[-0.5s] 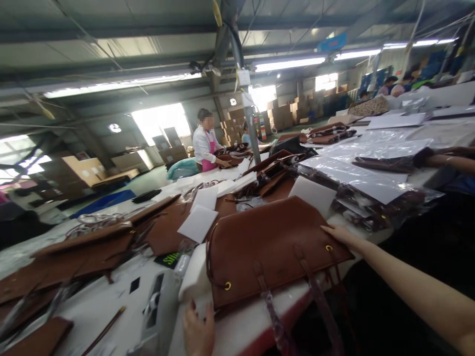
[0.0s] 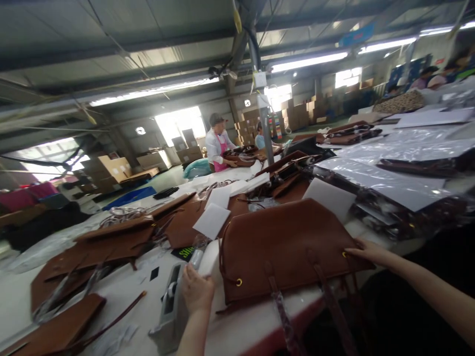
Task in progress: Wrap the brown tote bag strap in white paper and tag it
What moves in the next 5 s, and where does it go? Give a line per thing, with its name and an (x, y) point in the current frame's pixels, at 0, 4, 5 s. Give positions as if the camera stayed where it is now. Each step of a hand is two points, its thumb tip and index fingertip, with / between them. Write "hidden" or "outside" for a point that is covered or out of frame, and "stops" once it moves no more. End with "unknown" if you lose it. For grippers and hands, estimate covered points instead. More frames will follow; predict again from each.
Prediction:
brown leather tote bag: (288, 249) (280, 240) (280, 240)
left hand: (204, 274)/(190, 265) outside outside
right hand: (345, 249)/(344, 246) (245, 355)/(234, 354) unknown

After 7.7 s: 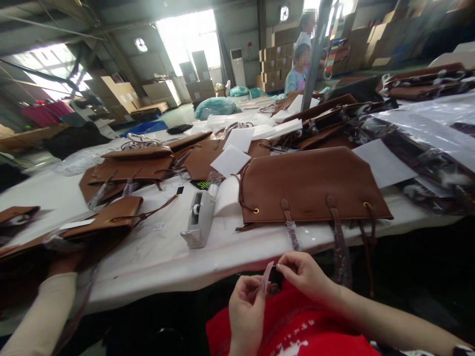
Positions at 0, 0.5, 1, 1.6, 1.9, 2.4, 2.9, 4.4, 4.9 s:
small black and white hang tag: (266, 279) (287, 282) (291, 279) (284, 288) (313, 277) hidden hidden (334, 228) (333, 229)
thin plastic tag fastener: (273, 265) (274, 266) (278, 261) (300, 244) (318, 234) (338, 222) hidden hidden hidden
left hand: (266, 283)/(263, 288) (271, 294)/(280, 290) (277, 289)/(284, 285) (275, 292)/(284, 281) (309, 261)/(308, 251) (325, 223)/(325, 228) (334, 226)/(336, 230) (326, 228)/(329, 224) (327, 226)/(329, 225)
right hand: (278, 267)/(280, 276) (281, 264)/(277, 271) (284, 273)/(280, 272) (306, 241)/(297, 248) (311, 252)/(303, 255) (355, 223)/(348, 222) (336, 220)/(328, 225) (342, 232)/(335, 235) (339, 235)/(331, 234)

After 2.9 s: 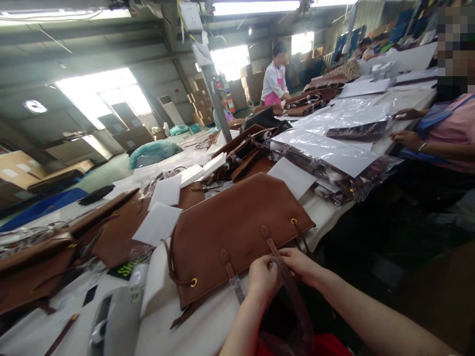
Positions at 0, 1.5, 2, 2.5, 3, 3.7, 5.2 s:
small black and white hang tag: hidden (273, 270) (274, 269) (275, 267) (272, 265) (273, 264) (271, 257)
left hand: (274, 263)/(280, 264) (267, 273)/(268, 265) (268, 267)/(270, 264) (263, 264)/(266, 262) (270, 258)/(271, 263) (269, 256)/(271, 256) (278, 270)/(280, 261)
right hand: (272, 258)/(271, 263) (277, 274)/(276, 277) (278, 276)/(275, 273) (282, 262)/(280, 259) (274, 258)/(278, 270) (276, 255)/(280, 265) (282, 258)/(287, 266)

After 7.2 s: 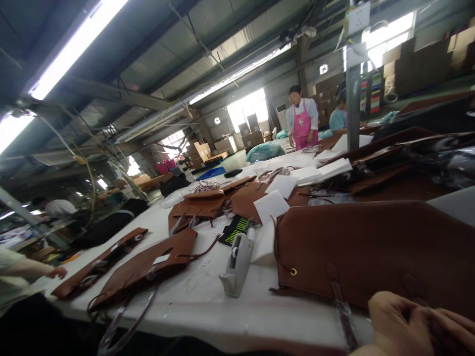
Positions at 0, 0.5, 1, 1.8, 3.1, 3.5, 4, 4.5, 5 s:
brown leather tote bag: (379, 257) (379, 257) (379, 257) (379, 257) (374, 256) (370, 255) (358, 257) (369, 266) (388, 274)
small black and white hang tag: hidden hidden hidden hidden (451, 355) (451, 355) (432, 354) (473, 266) (473, 266)
left hand: (420, 311)/(430, 317) (433, 303)/(417, 303) (422, 306)/(429, 313) (397, 328)/(402, 328) (349, 277)/(344, 279) (352, 305)/(354, 273) (340, 291)/(335, 267) (342, 268)/(336, 270) (391, 278)/(375, 285)

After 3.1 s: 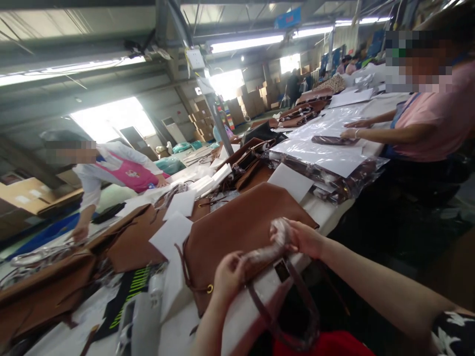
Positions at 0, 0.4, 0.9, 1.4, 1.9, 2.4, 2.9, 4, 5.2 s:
brown leather tote bag: (245, 237) (245, 237) (246, 241) (248, 246) (251, 246) (258, 267) (258, 279) (242, 248) (229, 241)
small black and white hang tag: (282, 270) (282, 270) (286, 275) (278, 215) (278, 215) hidden hidden hidden hidden
left hand: (243, 261)/(243, 265) (254, 280)/(248, 254) (246, 275)/(240, 258) (238, 259)/(237, 262) (258, 245)/(255, 255) (274, 259)/(271, 266) (264, 254)/(264, 265) (245, 257)/(246, 267) (243, 254)/(244, 262)
right hand: (280, 226)/(274, 234) (279, 239)/(274, 238) (286, 276)/(281, 270) (275, 197)/(270, 196) (301, 213)/(304, 209) unknown

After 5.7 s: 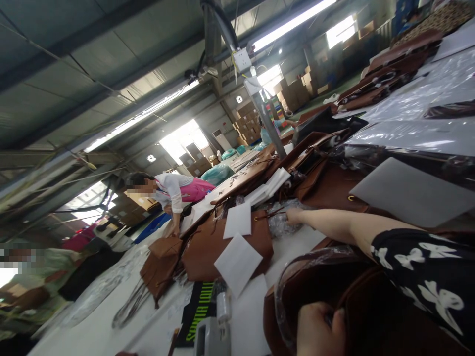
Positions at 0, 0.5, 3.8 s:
brown leather tote bag: (345, 302) (352, 292) (355, 313)
left hand: (337, 309)/(335, 319) (327, 294)/(328, 308) (358, 323)/(354, 324)
right hand: (286, 224)/(289, 223) (287, 199)/(288, 203) (368, 271)/(368, 280)

